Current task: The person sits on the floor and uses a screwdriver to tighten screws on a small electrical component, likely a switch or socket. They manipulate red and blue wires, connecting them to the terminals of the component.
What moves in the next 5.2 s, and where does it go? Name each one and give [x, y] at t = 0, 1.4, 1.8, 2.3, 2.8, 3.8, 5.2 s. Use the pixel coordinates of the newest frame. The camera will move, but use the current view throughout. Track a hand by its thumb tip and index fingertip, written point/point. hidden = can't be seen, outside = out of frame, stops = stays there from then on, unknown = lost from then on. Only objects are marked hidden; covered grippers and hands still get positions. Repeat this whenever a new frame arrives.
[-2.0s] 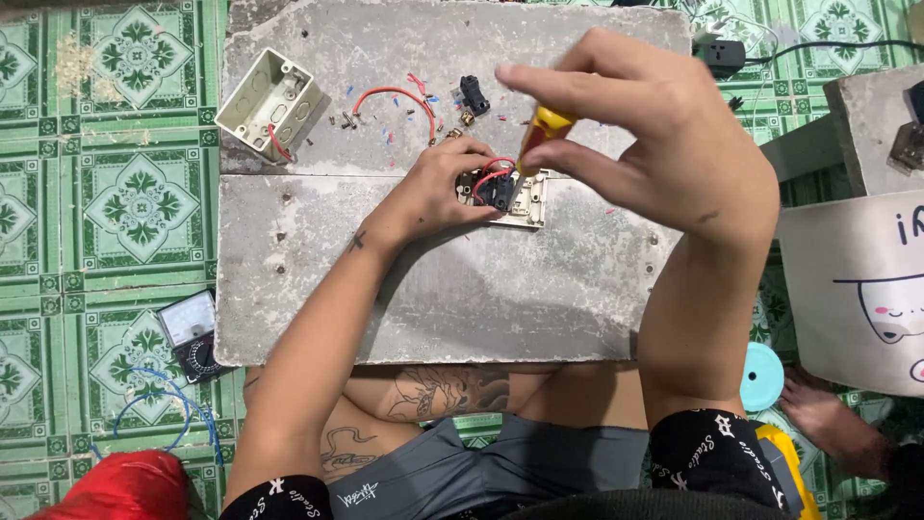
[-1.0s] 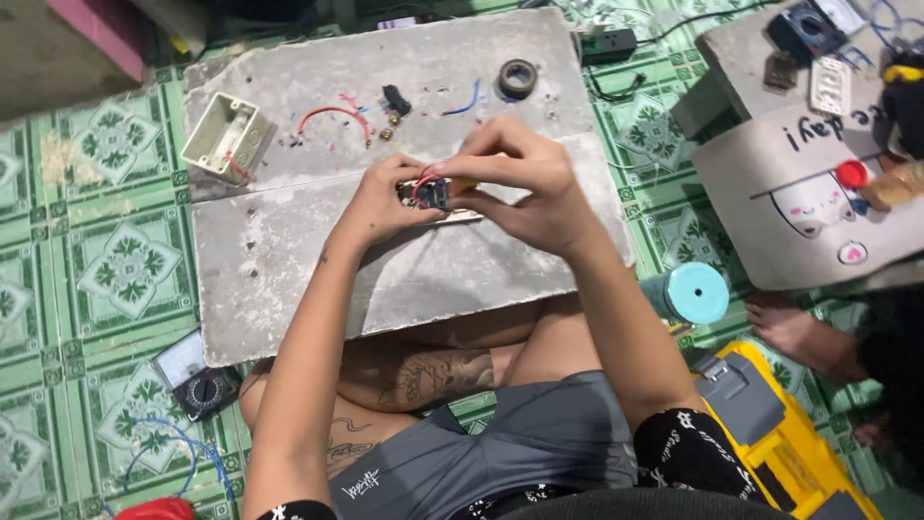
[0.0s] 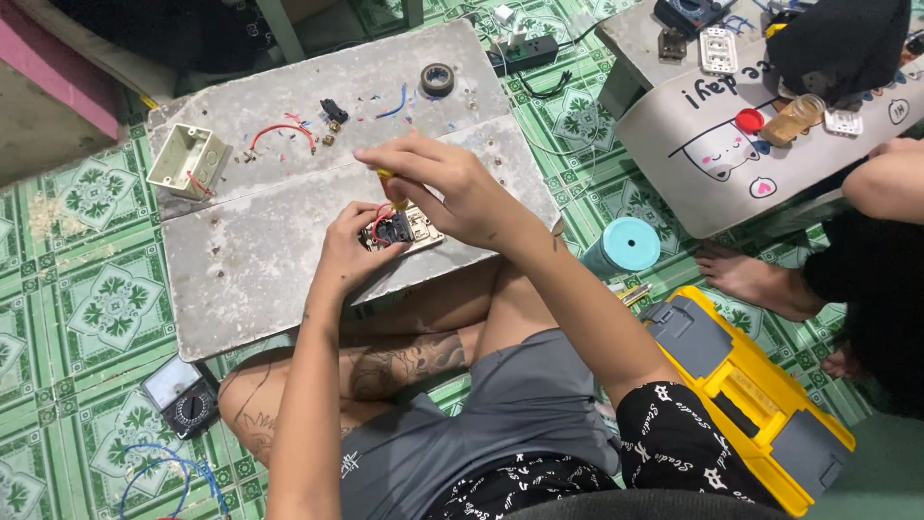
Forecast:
yellow and red screwdriver: [391, 191] [400, 198] [397, 201] [461, 183] [504, 174] [481, 176] [474, 157]
cream socket plate with red and blue wires: [401, 228] [372, 257] [370, 259] [365, 259] [385, 277] [415, 269] [415, 269]
left hand: [405, 250]/[393, 218] [406, 251]/[387, 226] [403, 246]/[389, 213] [403, 251]/[386, 221] [381, 256]/[354, 221] [271, 284]/[245, 265] [269, 266]/[243, 249]
right hand: [390, 177]/[357, 159] [386, 191]/[374, 161] [383, 189]/[368, 161] [478, 162]/[492, 121] [525, 178]/[553, 177] [491, 190]/[494, 182] [485, 168]/[491, 153]

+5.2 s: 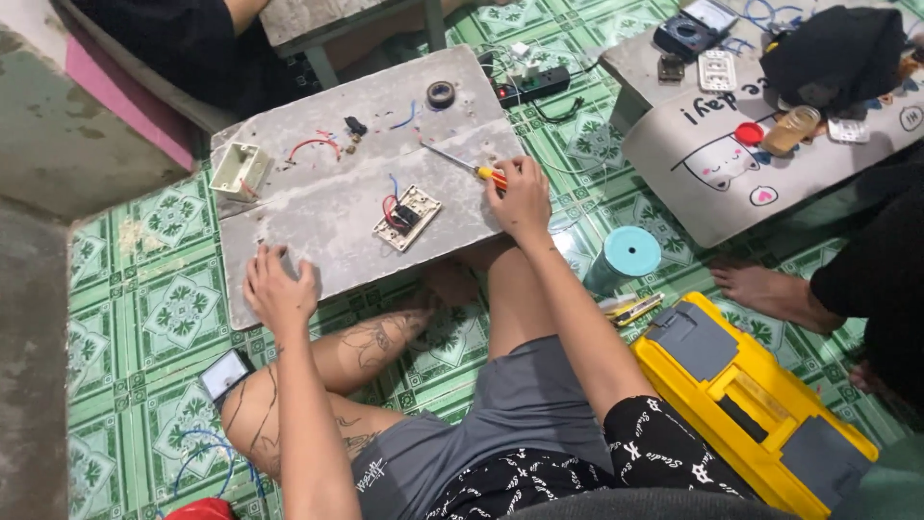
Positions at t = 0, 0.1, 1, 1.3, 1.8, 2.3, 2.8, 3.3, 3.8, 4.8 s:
yellow and red screwdriver: [479, 172] [481, 173] [473, 181] [477, 188] [489, 218] [502, 247] [512, 265] [516, 284] [523, 297] [523, 297]
cream socket plate with red and blue wires: [406, 218] [406, 218] [406, 218] [406, 218] [406, 218] [406, 218] [406, 218] [406, 218] [406, 218] [421, 303]
low worn gray table: [368, 179] [368, 179] [368, 179] [368, 179] [368, 179] [368, 179] [368, 179] [407, 268] stops
left hand: [305, 266]/[285, 251] [306, 265]/[286, 251] [254, 264]/[219, 266] [255, 270]/[224, 269] [261, 298]/[229, 297] [269, 333]/[237, 331] [275, 353]/[238, 347] [282, 375]/[242, 371] [445, 369]/[417, 320] [437, 315]/[434, 262]
right hand: [490, 182]/[496, 169] [489, 183]/[497, 170] [497, 178]/[513, 163] [504, 190]/[517, 172] [521, 225]/[536, 204] [544, 256]/[559, 230] [569, 277]/[578, 248] [583, 297]/[591, 266] [571, 243]/[567, 229] [431, 208]/[428, 204]

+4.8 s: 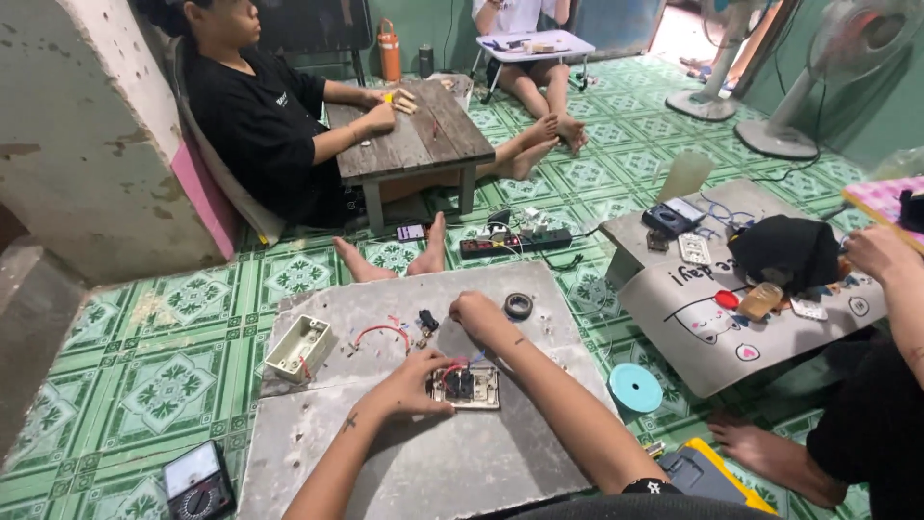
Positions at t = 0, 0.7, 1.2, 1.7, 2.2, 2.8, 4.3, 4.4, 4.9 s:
cream socket plate with red and blue wires: [463, 386] [460, 380] [463, 375] [463, 362] stops
left hand: [453, 418]/[454, 366] [449, 414]/[450, 367] [448, 412]/[449, 369] [460, 397]/[456, 355] [460, 400]/[460, 344] [459, 400]/[463, 346] [459, 400]/[461, 359] [460, 400]/[462, 359] [459, 401]/[459, 366]
right hand: [454, 319]/[451, 316] [481, 339]/[476, 334] [485, 350]/[481, 343] [487, 344]/[482, 337] [482, 361]/[481, 358] [474, 379]/[470, 374] [474, 382]/[473, 373] [475, 382]/[473, 374] [571, 420]/[568, 395]

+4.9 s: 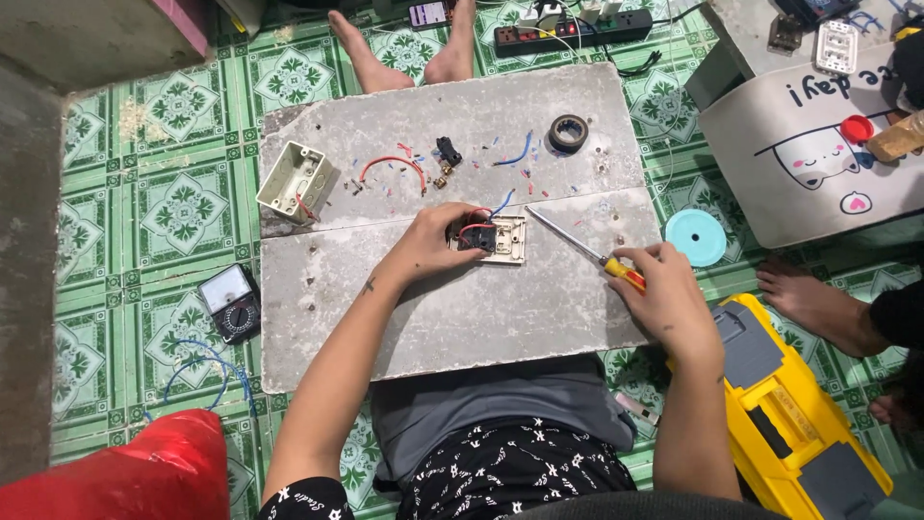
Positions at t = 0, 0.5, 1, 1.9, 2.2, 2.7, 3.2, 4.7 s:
yellow and red screwdriver: [608, 264] [636, 243] [549, 219] [513, 210] [517, 202] [492, 202] [502, 189] [505, 188]
cream socket plate with red and blue wires: [488, 238] [490, 249] [492, 260] stops
left hand: [483, 256]/[485, 216] [481, 263]/[488, 227] [480, 279]/[488, 235] stops
right hand: [614, 282]/[615, 253] [630, 257]/[668, 228] [555, 222]/[575, 181] [507, 218]/[513, 179] [502, 210]/[518, 163] [473, 207]/[466, 167] [494, 192]/[495, 141] [507, 186]/[502, 141]

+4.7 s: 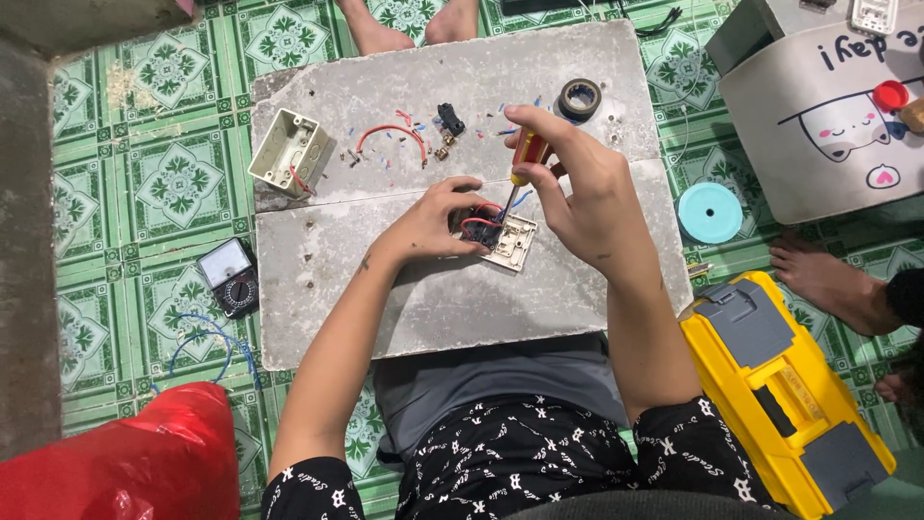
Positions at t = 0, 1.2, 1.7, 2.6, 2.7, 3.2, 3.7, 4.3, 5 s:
yellow and red screwdriver: [523, 166] [612, 168] [668, 157] [665, 161] [660, 164] [683, 157] [693, 157] [713, 160] [742, 231]
right hand: [517, 159]/[512, 107] [600, 163]/[627, 117] [614, 163]/[643, 117] [617, 164]/[648, 122] [617, 166]/[646, 122] [621, 171]/[651, 127] [623, 171]/[653, 128] [626, 172]/[658, 130] [597, 229]/[622, 221]

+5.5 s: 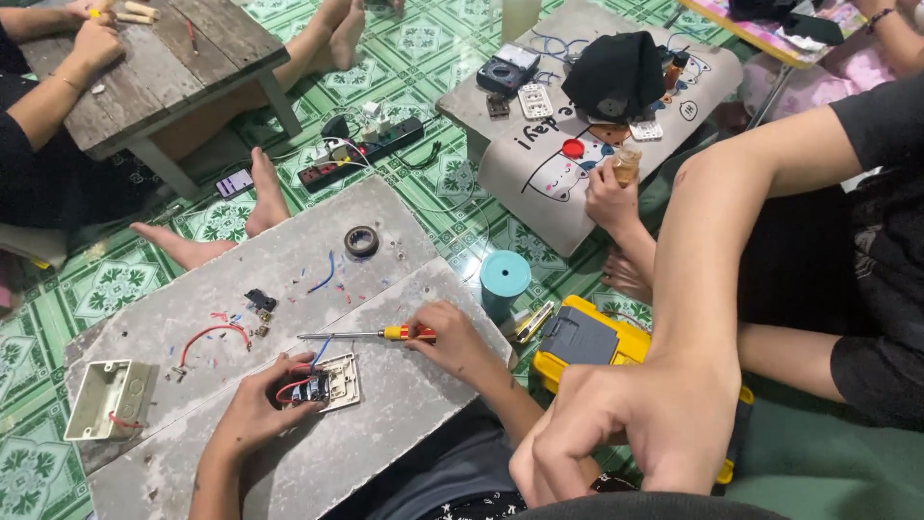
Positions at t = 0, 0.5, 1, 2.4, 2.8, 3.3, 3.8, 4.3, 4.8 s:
yellow and red screwdriver: [384, 334] [332, 373] [171, 426] [132, 431] stops
left hand: [320, 406]/[318, 374] [336, 418]/[328, 379] [321, 407]/[314, 368] stops
right hand: [404, 347]/[413, 338] [423, 350]/[423, 343] [358, 355]/[356, 347] [352, 332]/[343, 324] [334, 405]/[330, 389] [338, 397]/[337, 390] [357, 341]/[351, 337] [346, 306]/[340, 300] [333, 308]/[327, 302]

